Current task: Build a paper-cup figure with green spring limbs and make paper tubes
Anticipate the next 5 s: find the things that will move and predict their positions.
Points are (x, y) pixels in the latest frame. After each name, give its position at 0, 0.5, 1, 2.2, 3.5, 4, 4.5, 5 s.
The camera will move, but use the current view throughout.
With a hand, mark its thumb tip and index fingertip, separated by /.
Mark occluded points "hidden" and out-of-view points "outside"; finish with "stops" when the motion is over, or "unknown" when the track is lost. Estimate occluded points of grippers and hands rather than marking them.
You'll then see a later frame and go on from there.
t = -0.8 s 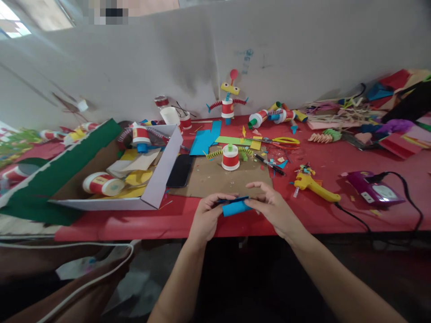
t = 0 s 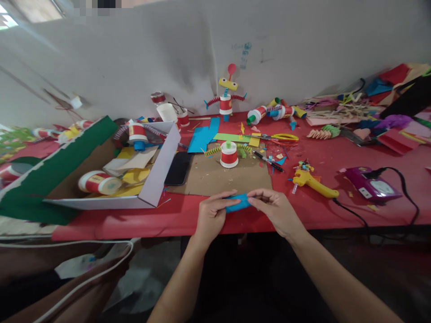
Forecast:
blue paper piece: (238, 203) (243, 199) (243, 192) (241, 185) (243, 185) (243, 185) (241, 184) (241, 188)
left hand: (223, 206)/(239, 200) (234, 199)/(234, 193) (236, 196)/(236, 189) (233, 190)/(230, 184) (232, 190)/(231, 185) (228, 195)/(230, 192) (228, 193)/(222, 186) (232, 192)/(228, 185)
right hand: (249, 199)/(247, 196) (253, 199)/(252, 196) (252, 192)/(250, 189) (251, 188)/(251, 180) (253, 186)/(258, 179) (257, 188)/(263, 182) (256, 189)/(262, 183) (252, 187)/(260, 179)

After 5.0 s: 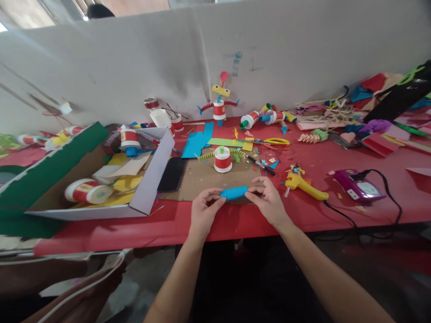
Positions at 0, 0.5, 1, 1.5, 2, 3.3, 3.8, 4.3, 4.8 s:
blue paper piece: (234, 193) (235, 191) (219, 184) (229, 191) stops
yellow hot glue gun: (303, 184) (303, 184) (303, 184) (300, 182) (276, 197) (266, 183) (267, 175) (265, 178) (266, 191)
left hand: (226, 198)/(222, 191) (227, 199)/(224, 187) (215, 197)/(223, 194) (237, 205)/(241, 203) (234, 205)/(240, 201) stops
right hand: (245, 192)/(253, 183) (246, 189)/(252, 183) (270, 185)/(271, 178) (304, 191)/(305, 175) (274, 207)/(268, 204) (262, 190)/(274, 198) (261, 182)/(269, 189) (260, 184)/(270, 192) (261, 199)/(262, 202)

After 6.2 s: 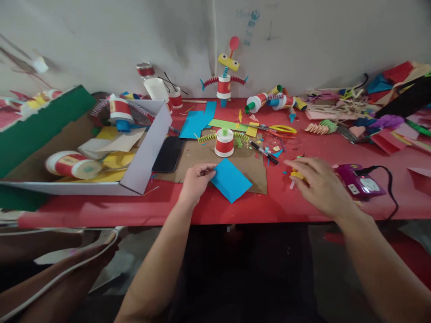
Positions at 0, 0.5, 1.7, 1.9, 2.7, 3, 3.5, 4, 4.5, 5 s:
blue paper piece: (230, 180) (240, 194) (238, 183) (238, 184) (237, 184) (237, 184) (234, 184) (232, 184) (229, 177) (230, 181)
left hand: (217, 173)/(220, 167) (221, 176)/(222, 180) (227, 182)/(230, 177) (225, 182)/(230, 175) (223, 183)/(230, 178) (226, 190)/(229, 175) (228, 187)/(222, 170) (226, 187)/(220, 167) (226, 183)/(215, 158) (226, 189)/(214, 153)
right hand: (292, 177)/(284, 165) (261, 192)/(249, 195) (250, 188)/(250, 192) (248, 187)/(250, 192) (246, 185)/(251, 180) (246, 186)/(251, 182) (244, 187)/(249, 183) (241, 188)/(247, 185) (244, 187)/(249, 181) (231, 190)/(231, 180)

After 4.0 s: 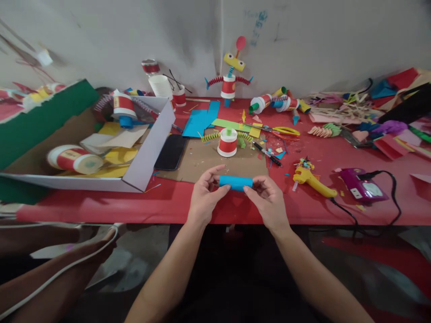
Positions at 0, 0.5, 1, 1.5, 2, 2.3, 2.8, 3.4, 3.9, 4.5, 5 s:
left hand: (230, 186)/(224, 166) (229, 182)/(219, 157) (230, 188)/(220, 151) (238, 195)/(237, 177) (236, 198)/(224, 174) (235, 196)/(221, 183) (237, 189)/(234, 186) (230, 184)/(230, 187) (232, 186)/(232, 187) (230, 186)/(230, 185) (229, 189)/(228, 184)
right hand: (245, 187)/(251, 185) (248, 186)/(253, 181) (235, 189)/(235, 179) (236, 200)/(244, 176) (245, 188)/(244, 187) (257, 177)/(256, 178) (256, 180)/(257, 182) (254, 184)/(255, 184) (249, 186)/(246, 184) (241, 190)/(240, 191) (251, 201)/(258, 197)

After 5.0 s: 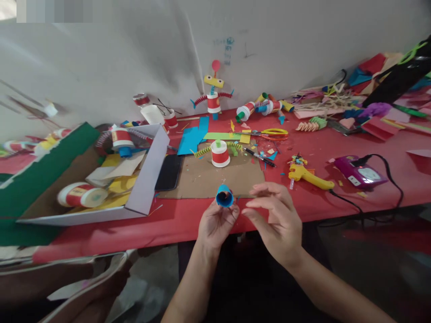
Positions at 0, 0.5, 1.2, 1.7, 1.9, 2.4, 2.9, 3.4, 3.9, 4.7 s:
blue paper piece: (225, 196) (221, 199) (235, 192) (227, 198) (227, 198) (231, 201) (226, 198) (238, 192) (234, 196) (233, 192)
left hand: (227, 200)/(225, 195) (224, 201)/(224, 195) (230, 202)/(221, 193) (238, 201)/(232, 188) (230, 203)/(231, 189) (228, 206)/(234, 191) (235, 206)/(229, 188) (217, 200)/(215, 199) (230, 203)/(228, 205) (224, 196)/(225, 198)
right hand: (245, 208)/(249, 204) (259, 207)/(253, 209) (247, 190)/(245, 192) (251, 192)/(250, 200) (254, 193)/(258, 210) (240, 198)/(236, 203) (252, 192)/(249, 197) (249, 191)/(250, 195) (240, 201)/(239, 199) (239, 195)/(237, 198)

